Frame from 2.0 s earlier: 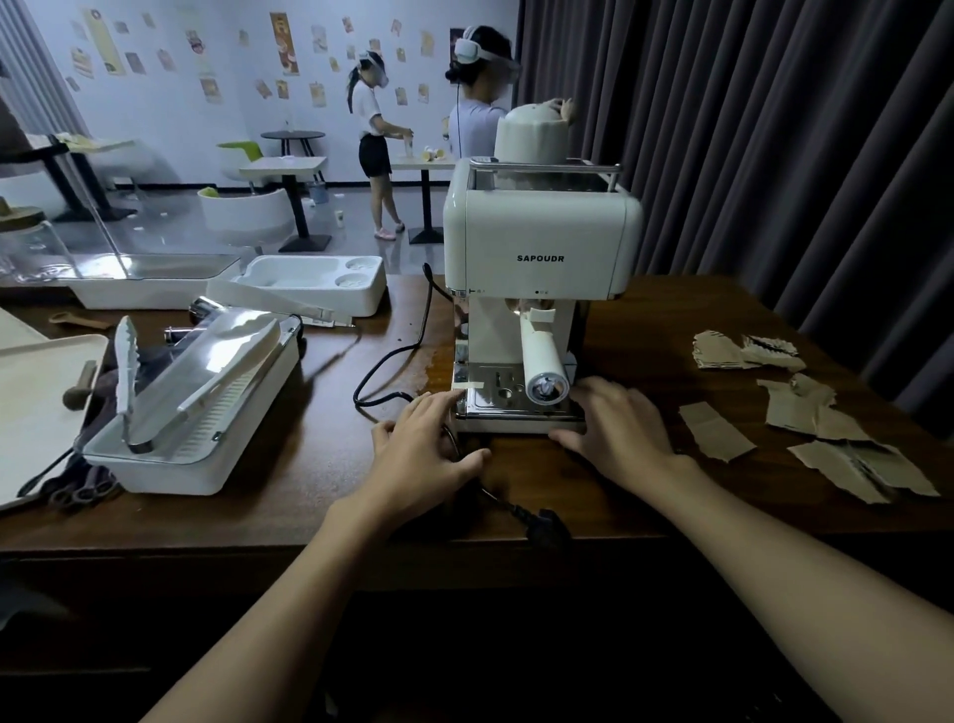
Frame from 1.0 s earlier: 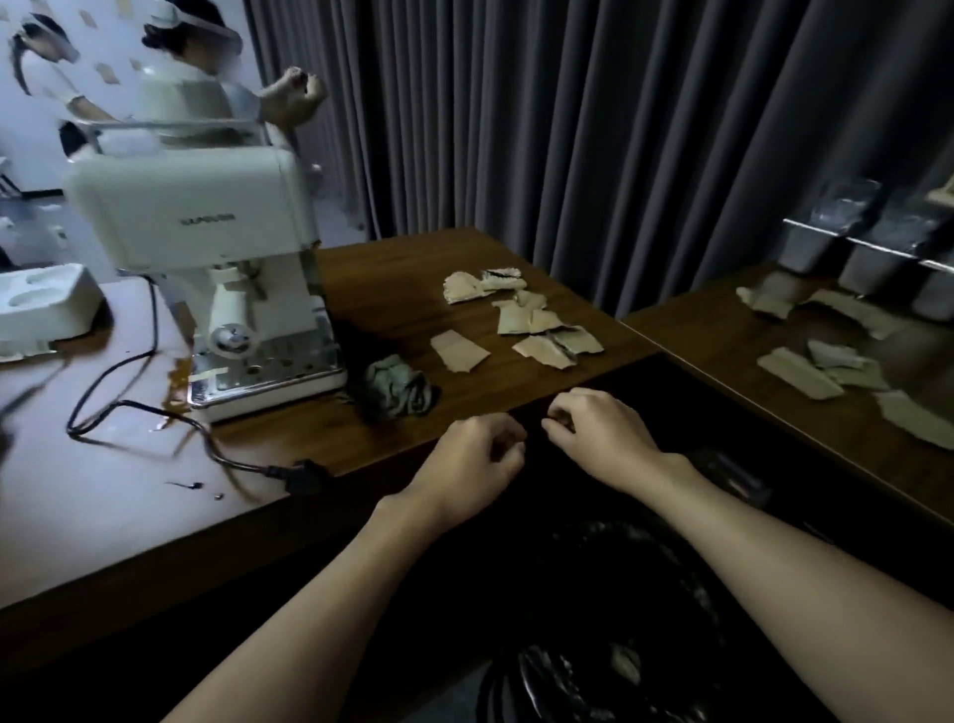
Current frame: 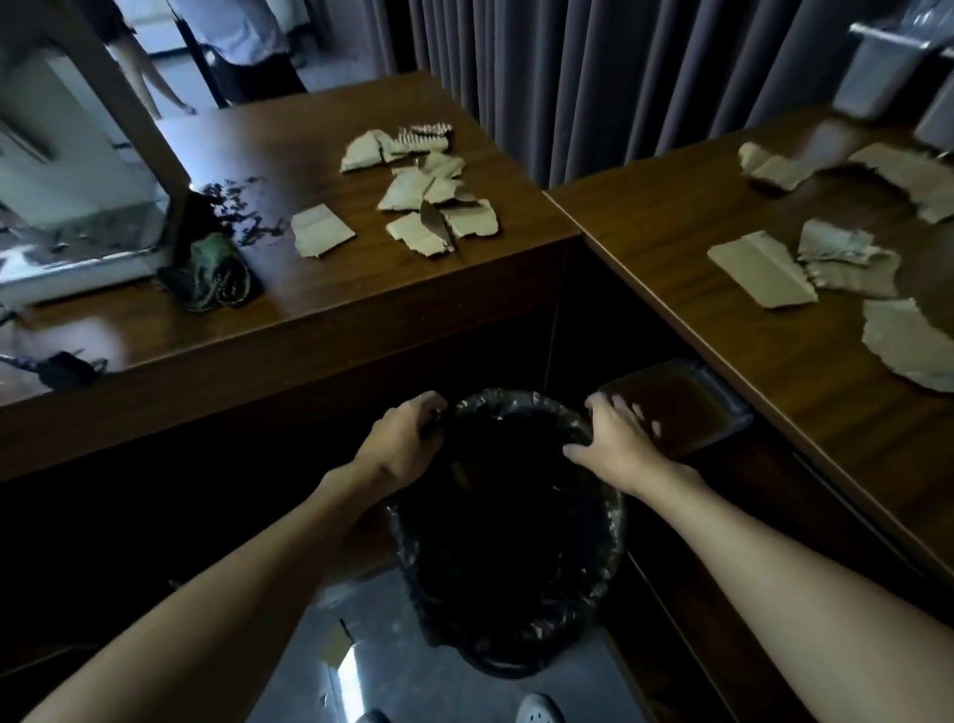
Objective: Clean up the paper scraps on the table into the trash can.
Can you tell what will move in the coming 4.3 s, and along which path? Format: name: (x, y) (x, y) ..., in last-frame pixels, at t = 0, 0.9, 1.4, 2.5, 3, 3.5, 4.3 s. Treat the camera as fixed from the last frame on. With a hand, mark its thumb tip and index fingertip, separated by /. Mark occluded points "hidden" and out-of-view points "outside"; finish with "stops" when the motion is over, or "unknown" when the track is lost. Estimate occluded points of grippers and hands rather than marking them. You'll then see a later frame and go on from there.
trash can with black liner: (507, 529) (312, 430) (326, 403) (347, 404) (380, 392) (391, 385) (395, 386)
flat four-sided cardboard scrap: (320, 231) (320, 231) (320, 237) (365, 218) hidden hidden hidden
left hand: (435, 433)/(447, 409) (314, 311)/(330, 273) (310, 304)/(325, 274) (322, 306)/(332, 274) (358, 292)/(368, 264) stops
right hand: (566, 445)/(587, 403) (385, 278)/(404, 221) (348, 247)/(315, 239) (357, 214)/(356, 195) (449, 221)/(440, 214) (417, 210)/(430, 227) (402, 216)/(405, 230)

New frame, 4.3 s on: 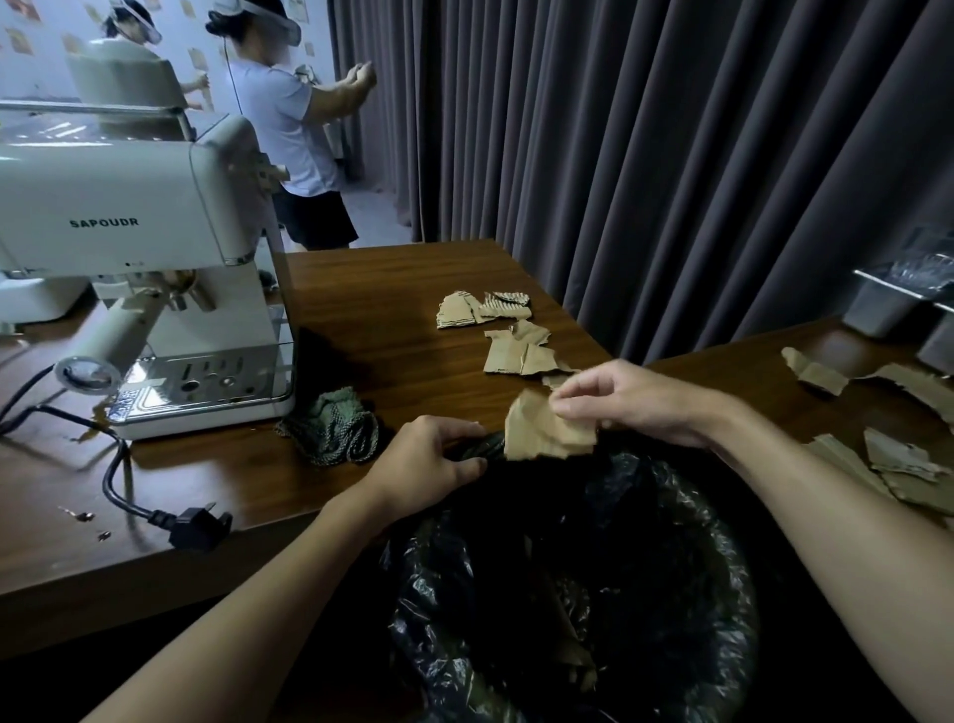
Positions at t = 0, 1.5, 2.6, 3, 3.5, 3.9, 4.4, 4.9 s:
trash can with black liner: (569, 589) (564, 580) (565, 566) (568, 562) (570, 553) (572, 549) (575, 532) (573, 536)
squarish cardboard scrap: (559, 382) (601, 387) hidden hidden hidden hidden hidden hidden
large creased cardboard scrap: (517, 356) (517, 356) (546, 384) (558, 400) hidden hidden hidden hidden
small torn cardboard scrap: (531, 332) (531, 332) (531, 332) (531, 332) (531, 332) (530, 342) (548, 378) (572, 403)
tiny ridged cardboard scrap: hidden (507, 336) (507, 336) (507, 336) (507, 336) (507, 342) (518, 370) (518, 370)
left hand: (482, 460)/(487, 426) (483, 461)/(489, 432) (483, 462)/(491, 432) (483, 464)/(490, 435) (484, 465)/(494, 434) (483, 465)/(493, 433) (487, 461)/(507, 428) (489, 463)/(505, 431)
right hand: (554, 406)/(545, 413) (603, 395)/(595, 370) (556, 403)/(563, 378) (570, 383)/(553, 362) (549, 383)/(543, 353) (527, 359)/(523, 334) (543, 378)/(549, 368) (571, 370)/(555, 366)

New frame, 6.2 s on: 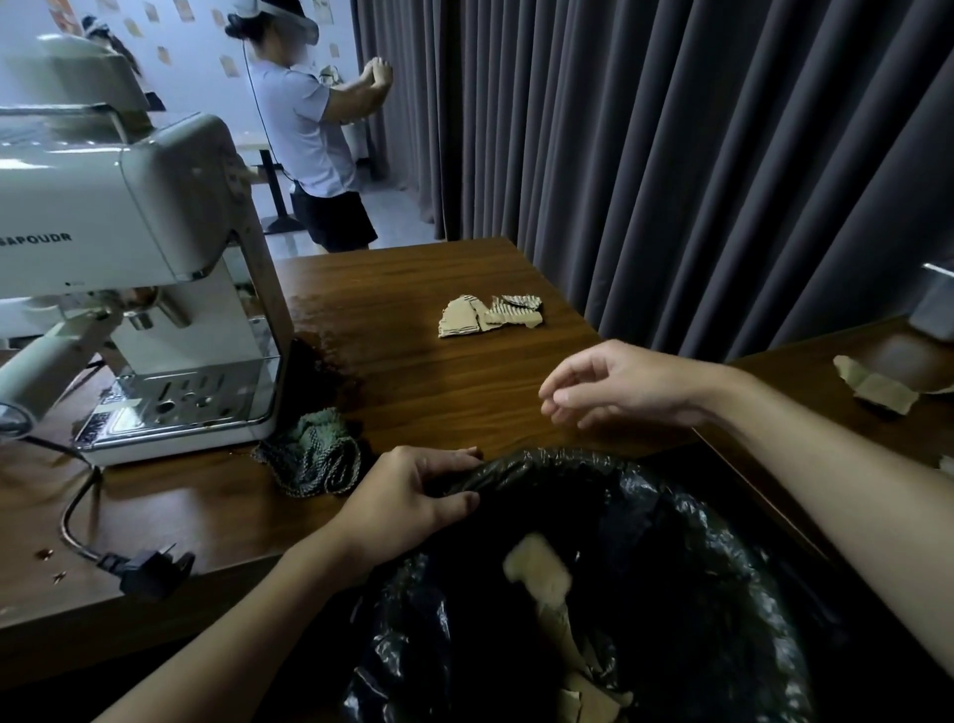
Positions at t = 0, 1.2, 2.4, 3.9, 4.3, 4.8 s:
trash can with black liner: (574, 611) (571, 598) (572, 591) (574, 628) (571, 623) (573, 613)
rounded cardboard scrap: (458, 318) (483, 376) hidden hidden hidden hidden
oblong cardboard scrap with ridged tip: (483, 313) (483, 313) (471, 317) (544, 414) (548, 542) hidden
right hand: (555, 403)/(539, 398) (484, 388)/(492, 378) (494, 361)/(483, 315) (529, 415)/(530, 393) (538, 376)/(529, 372) (512, 352)/(514, 305)

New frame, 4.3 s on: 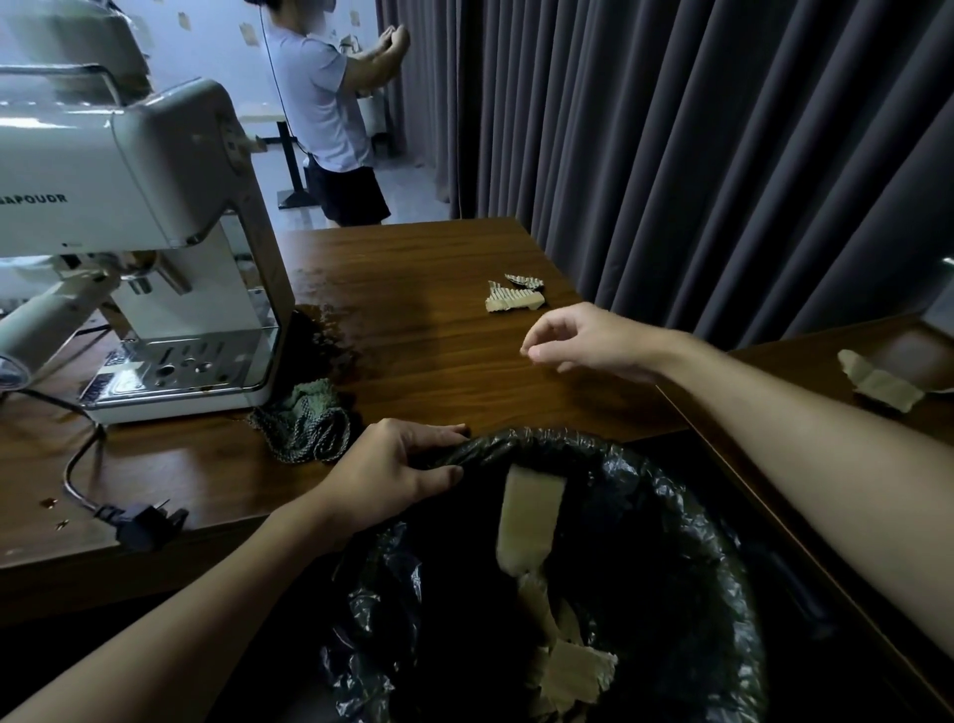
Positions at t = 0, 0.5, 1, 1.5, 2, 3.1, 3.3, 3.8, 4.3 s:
trash can with black liner: (544, 596) (547, 587) (547, 587) (544, 598) (546, 590) (543, 587) (540, 600) (565, 636) outside
jagged corrugated cardboard scrap: (513, 300) (505, 299) (506, 359) (536, 372) (544, 585) (548, 587) (545, 592) (577, 581) hidden
small corrugated cardboard scrap: (525, 282) (525, 282) (525, 282) (525, 282) (525, 282) (517, 341) (537, 354) (574, 711) hidden
left hand: (457, 475)/(473, 440) (459, 474)/(469, 436) (458, 474)/(468, 435) (458, 474)/(471, 439) (459, 473)/(469, 438) (459, 474)/(469, 437) (457, 476)/(472, 439) (530, 469)/(556, 443) (734, 543)/(761, 495)
right hand: (529, 357)/(521, 352) (509, 332)/(514, 286) (512, 357)/(508, 348) (548, 351)/(531, 338) (536, 333)/(532, 299) (523, 349)/(517, 336) (542, 359)/(536, 340) (633, 476)/(628, 416) (900, 616)/(884, 615)

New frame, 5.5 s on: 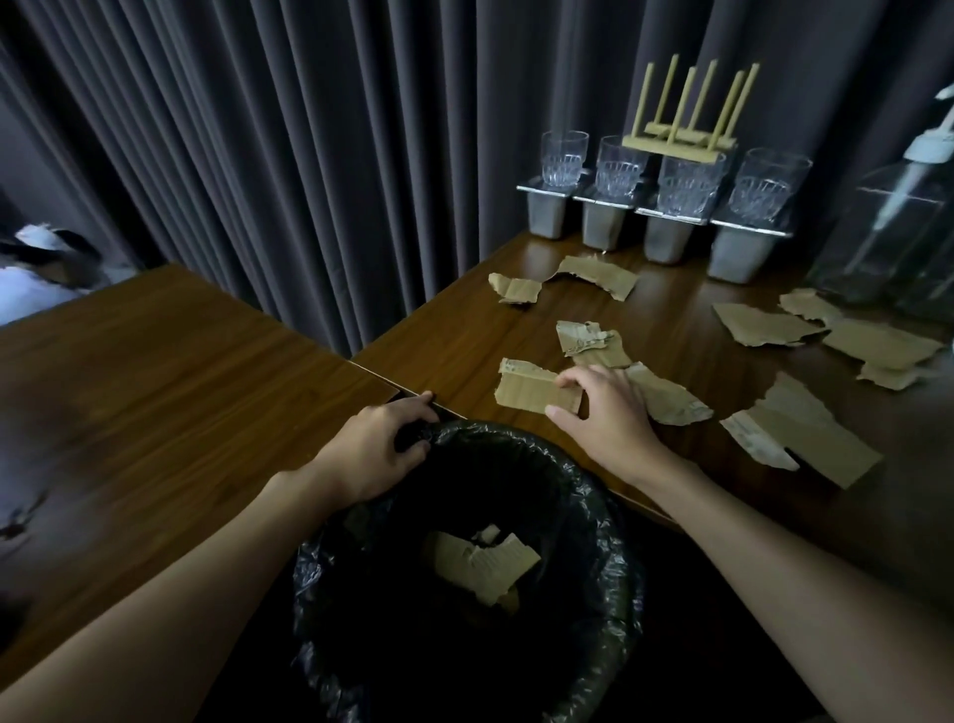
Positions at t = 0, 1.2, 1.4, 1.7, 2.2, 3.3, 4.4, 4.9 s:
trash can with black liner: (465, 581) (445, 558) (448, 545) (444, 524) (445, 543) (484, 573) stops
small curled cardboard scrap: (516, 289) (516, 289) (516, 289) (511, 286) (482, 354) hidden hidden hidden
whitish cardboard scrap: (581, 337) (581, 337) (581, 337) (581, 337) (581, 337) (578, 337) (543, 351) hidden
creased brown cardboard scrap: (605, 353) (605, 353) (605, 353) (605, 353) (605, 353) (605, 353) (605, 353) (571, 391)
left hand: (424, 444)/(442, 416) (418, 426)/(441, 397) (420, 423)/(445, 402) (423, 417)/(445, 386) (425, 420)/(443, 396) (445, 437)/(465, 413) stops
right hand: (546, 405)/(555, 384) (516, 388)/(501, 372) (496, 349)/(499, 320) (487, 316)/(512, 277) (492, 356)/(491, 355) (571, 380)/(591, 337) (545, 359)/(541, 345) (562, 378)/(558, 366)

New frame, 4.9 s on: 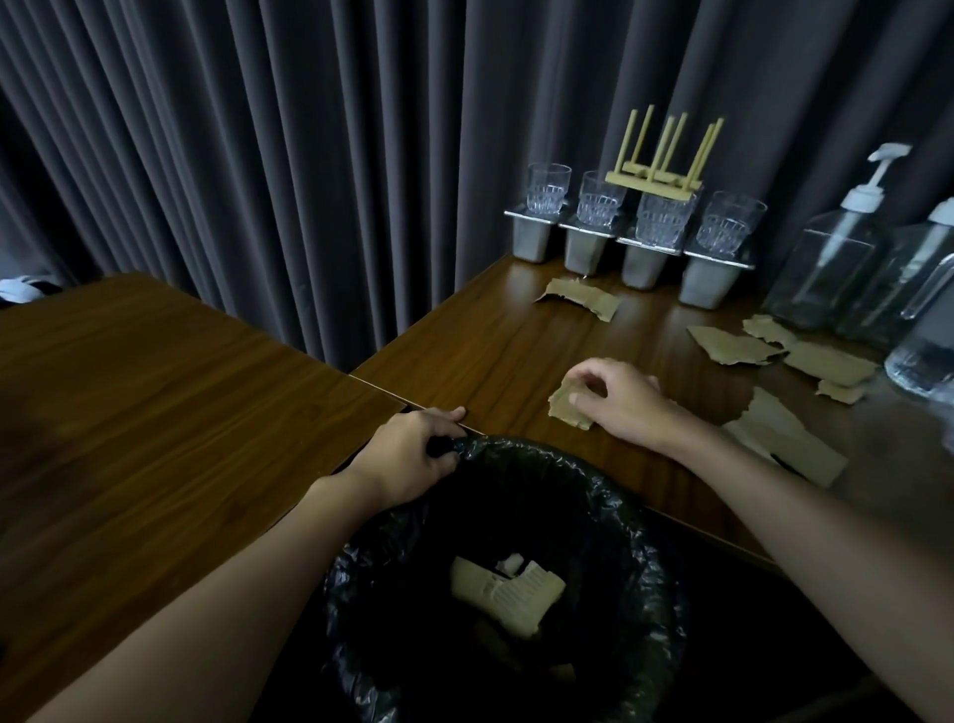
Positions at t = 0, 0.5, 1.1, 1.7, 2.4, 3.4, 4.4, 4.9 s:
trash can with black liner: (504, 589) (500, 587) (496, 587) (471, 564) (473, 562) (502, 588) (568, 625) (567, 626)
creased brown cardboard scrap: (571, 405) (562, 408) (496, 529) hidden hidden hidden hidden hidden
long arched cardboard scrap: (581, 297) (581, 297) (581, 297) (581, 294) (519, 337) (556, 417) (541, 662) (541, 662)
oval torn cardboard scrap: (662, 408) (662, 408) (662, 408) (662, 408) (662, 408) hidden (623, 427) (575, 517)
left hand: (457, 455)/(475, 434) (455, 454)/(474, 431) (451, 453)/(472, 431) (450, 445)/(470, 424) (451, 445)/(471, 424) (458, 454)/(475, 432) (522, 474)/(537, 452) (521, 475)/(537, 459)
right hand: (569, 392)/(563, 380) (551, 417)/(563, 359) (537, 405)/(528, 392) (591, 339)/(603, 303) (560, 354)/(553, 351) (590, 398)/(572, 392) (631, 441)/(629, 407) (633, 444)/(620, 430)

